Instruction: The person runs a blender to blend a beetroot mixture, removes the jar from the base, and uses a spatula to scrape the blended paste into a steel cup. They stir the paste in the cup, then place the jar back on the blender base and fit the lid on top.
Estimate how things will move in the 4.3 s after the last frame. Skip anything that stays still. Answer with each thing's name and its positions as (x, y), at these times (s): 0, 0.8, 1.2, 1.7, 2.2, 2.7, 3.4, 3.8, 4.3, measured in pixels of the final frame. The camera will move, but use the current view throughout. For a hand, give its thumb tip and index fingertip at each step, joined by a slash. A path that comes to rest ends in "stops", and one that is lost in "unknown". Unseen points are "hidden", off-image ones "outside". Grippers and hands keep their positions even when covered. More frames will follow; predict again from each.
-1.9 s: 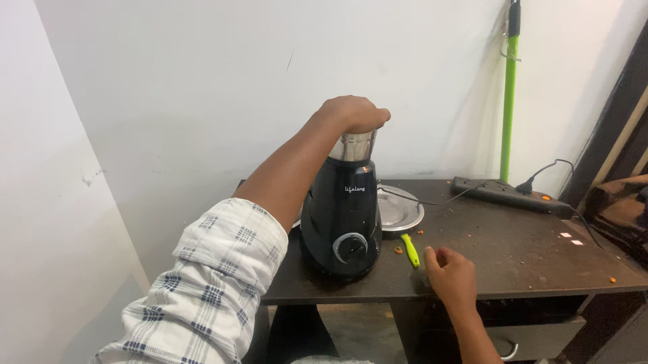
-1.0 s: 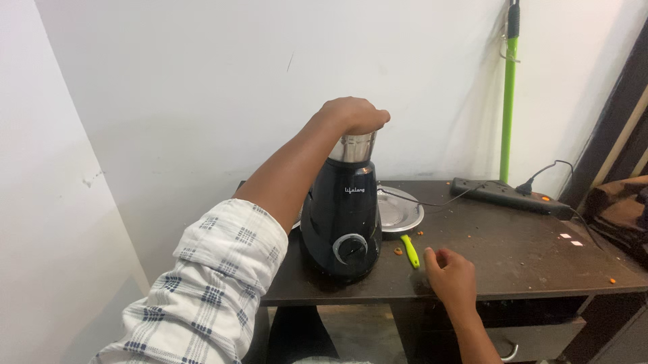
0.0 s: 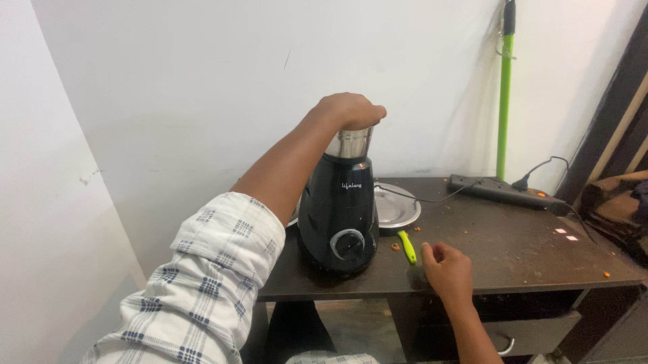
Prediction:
left hand: (378, 116)/(367, 122) (378, 116)/(365, 120) (374, 128)/(376, 124) (369, 126)/(373, 123) (377, 119)/(368, 124) stops
right hand: (425, 247)/(428, 255) (384, 186)/(398, 155) (355, 106)/(349, 93) (369, 106)/(365, 97) (379, 104)/(380, 100) (369, 223)/(382, 236) (345, 250)/(357, 258) (346, 253)/(359, 252) (358, 183)/(383, 157)

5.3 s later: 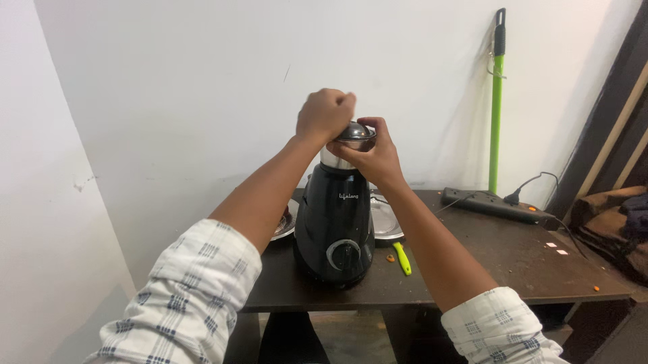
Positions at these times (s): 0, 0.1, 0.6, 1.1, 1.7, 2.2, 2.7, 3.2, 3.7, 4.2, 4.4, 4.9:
black blender base: (334, 225) (334, 225) (334, 225) (334, 225) (334, 225) (337, 224) (340, 226) (340, 226) (340, 226) (340, 224) (341, 224) (357, 200)
steel blender jar: (345, 153) (345, 153) (344, 151) (345, 150) (348, 152) (354, 134) (347, 119) (309, 178) (285, 205) (279, 207) (280, 210) (289, 211)
dark domed jar lid: (353, 131) (353, 131) (344, 129) (345, 129) (348, 131) (360, 110) (351, 89) (308, 150) (285, 179) (279, 182) (280, 185) (288, 186)
left hand: (350, 97)/(345, 117) (336, 95)/(335, 118) (346, 141)/(341, 135) (350, 139)/(346, 140) (355, 143)/(341, 130) (351, 194)/(323, 142) (333, 141)/(330, 123) (321, 197)/(299, 171) (304, 222)/(277, 197) (301, 220)/(275, 197) (302, 222)/(275, 198) (308, 225)/(282, 200)
right hand: (331, 147)/(361, 123) (331, 149)/(360, 125) (339, 149)/(359, 122) (338, 150)/(360, 124) (345, 150)/(358, 124) (362, 132)/(367, 106) (350, 115)/(364, 82) (306, 181)/(319, 134) (347, 172)/(369, 143) (333, 188)/(365, 153) (331, 186)/(368, 151) (354, 158)/(393, 133)

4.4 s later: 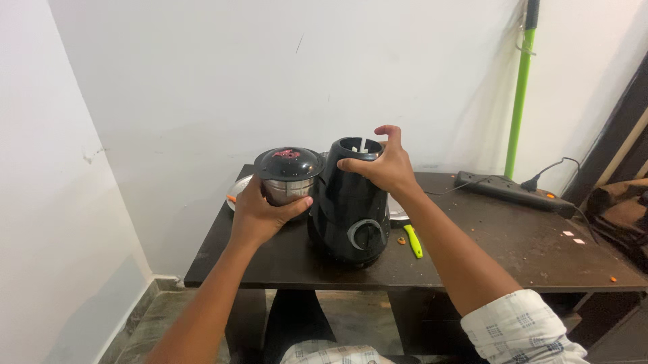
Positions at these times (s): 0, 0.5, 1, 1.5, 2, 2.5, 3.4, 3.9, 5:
black blender base: (349, 204) (367, 181) (472, 146) (511, 206) (511, 209) (519, 205) stops
steel blender jar: (289, 188) (297, 190) (320, 203) (337, 230) (334, 229) (332, 230) (336, 232) stops
dark domed jar lid: (289, 163) (297, 164) (322, 179) (340, 211) (336, 211) (335, 212) (339, 214) stops
left hand: (310, 201)/(283, 176) (317, 204)/(290, 178) (338, 218)/(306, 185) (355, 249)/(324, 209) (349, 252)/(320, 207) (347, 250)/(321, 210) (351, 251)/(323, 207) (352, 252)/(322, 209) (353, 253)/(321, 202)
right hand: (340, 166)/(380, 131) (366, 138)/(408, 112) (473, 95)/(532, 59) (510, 161)/(572, 141) (516, 169)/(568, 149) (391, 200)/(392, 151) (324, 237)/(321, 202) (327, 232)/(318, 202) (332, 227)/(320, 201)

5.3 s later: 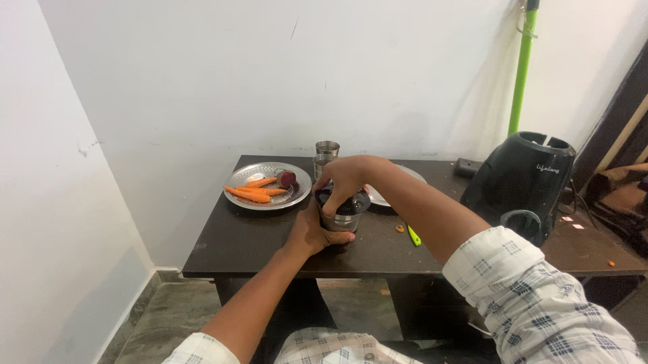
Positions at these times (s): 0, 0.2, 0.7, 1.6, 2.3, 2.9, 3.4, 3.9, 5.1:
steel blender jar: (341, 219) (341, 218) (341, 215) (341, 217) (341, 212) (331, 209) stops
dark domed jar lid: (343, 199) (343, 198) (347, 186) (348, 185) (371, 165) (384, 226) (373, 229) stops
green-handled knife: (413, 235) (413, 235) (413, 235) (413, 235) (413, 235) (413, 235) (413, 235) (423, 222) (412, 205)
left hand: (354, 241)/(320, 189) (354, 240)/(322, 187) (354, 240)/(326, 197) (356, 239)/(329, 196) (356, 239)/(327, 197) (348, 233)/(316, 198) (349, 233)/(313, 199) (345, 230)/(312, 197) (368, 229)/(348, 223)
right hand: (334, 213)/(320, 192) (334, 210)/(320, 192) (328, 185)/(321, 182) (352, 156)/(353, 162) (396, 147)/(388, 154) (412, 212)/(409, 220) (409, 214)/(420, 218) (416, 235)/(432, 240) (401, 222)/(405, 226)

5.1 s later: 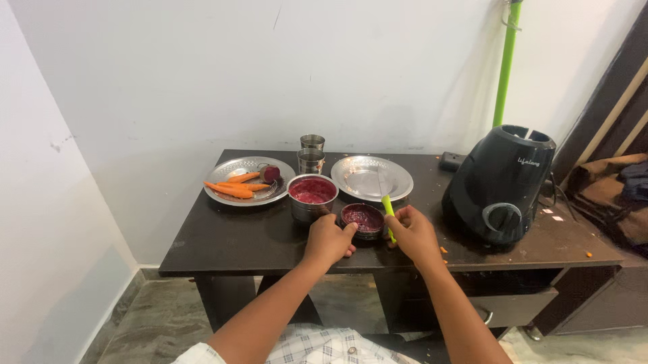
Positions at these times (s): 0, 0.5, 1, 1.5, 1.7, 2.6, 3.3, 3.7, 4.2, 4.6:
dark domed jar lid: (361, 219) (378, 213) (342, 157) (318, 145) (319, 146) (317, 151) (316, 154) (314, 155) stops
green-handled knife: (386, 201) (407, 198) (376, 147) (353, 141) (351, 148) (341, 175) (338, 174) (326, 139) (327, 154) (336, 160)
left hand: (355, 224)/(335, 217) (370, 222)/(354, 211) (325, 157)/(313, 145) (311, 140)/(303, 127) (310, 144)/(303, 130) (309, 154)/(310, 138) (304, 160)/(307, 139) (304, 150)/(308, 138) (303, 151)/(302, 137) (299, 151)/(297, 136)
right hand: (387, 216)/(391, 220) (407, 212)/(410, 216) (397, 173)/(399, 166) (388, 152)/(384, 142) (385, 156)/(384, 146) (379, 185)/(376, 176) (379, 182)/(375, 175) (381, 149)/(365, 133) (379, 159)/(368, 146) (376, 162)/(367, 152)

